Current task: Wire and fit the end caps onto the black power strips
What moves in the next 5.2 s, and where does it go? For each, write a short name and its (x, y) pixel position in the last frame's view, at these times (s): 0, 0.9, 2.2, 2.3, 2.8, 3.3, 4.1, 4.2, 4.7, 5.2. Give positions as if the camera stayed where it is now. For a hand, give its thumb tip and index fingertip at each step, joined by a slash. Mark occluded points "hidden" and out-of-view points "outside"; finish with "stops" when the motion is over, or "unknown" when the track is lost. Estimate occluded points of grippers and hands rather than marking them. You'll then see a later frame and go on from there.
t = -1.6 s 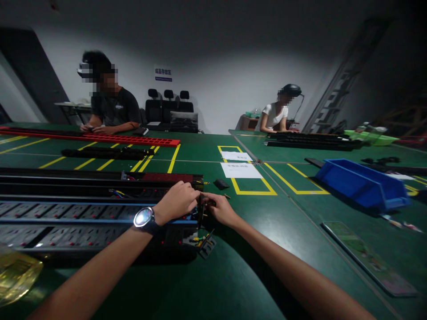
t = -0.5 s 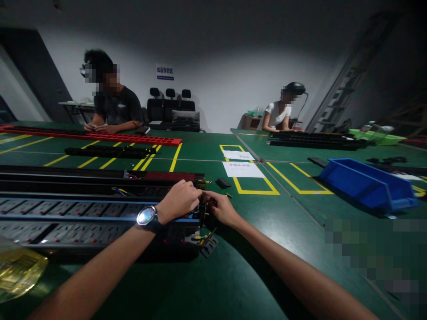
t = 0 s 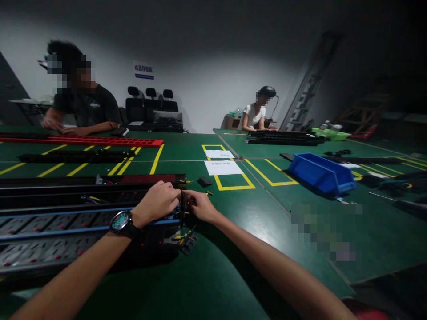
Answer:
right hand: (192, 206)/(178, 193) (193, 206)/(179, 194) (207, 190)/(201, 184) (209, 188)/(206, 183) (206, 193)/(200, 190) (203, 196)/(197, 187) (201, 193)/(198, 190) (197, 194)/(192, 189) (190, 201)/(182, 195) (192, 201)/(180, 190)

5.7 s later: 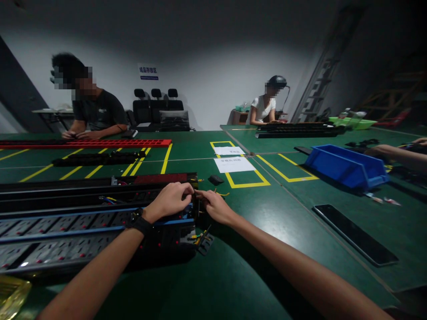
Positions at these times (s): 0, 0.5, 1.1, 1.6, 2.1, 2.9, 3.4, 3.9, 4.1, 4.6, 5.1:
left hand: (189, 196)/(193, 195) (191, 199)/(189, 199) (196, 213)/(194, 214) (200, 212)/(194, 214) (195, 212)/(194, 212) (190, 194)/(191, 197) (185, 198)/(192, 195) (186, 197)/(193, 196) stops
right hand: (204, 201)/(192, 194) (203, 210)/(203, 208) (198, 216)/(202, 216) (195, 214)/(195, 208) (202, 216)/(201, 211) (210, 193)/(203, 188) (205, 201)/(190, 199) (205, 201)/(192, 191) (206, 202)/(192, 189) (207, 205)/(191, 187) (207, 206)/(191, 188)

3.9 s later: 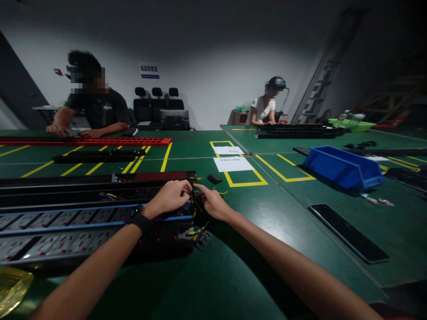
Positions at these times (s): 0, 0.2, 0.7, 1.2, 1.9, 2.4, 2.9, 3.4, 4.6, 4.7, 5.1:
black plastic end cap: (215, 179) (215, 179) (215, 179) (215, 179) (215, 179) (215, 179) (215, 179) hidden (210, 177) (210, 176) (206, 176)
short yellow-green wire: (223, 193) (223, 193) (223, 193) (223, 193) (223, 193) (214, 188) (206, 185) (199, 181) (203, 185) stops
right hand: (204, 199)/(191, 189) (204, 200)/(191, 187) (205, 203)/(190, 185) (205, 203)/(190, 186) (205, 205)/(191, 185) (215, 186)/(207, 179) (209, 191)/(207, 192) (201, 184)/(200, 180) (215, 175)/(217, 175) (215, 173)/(215, 174) (210, 177)/(209, 177)

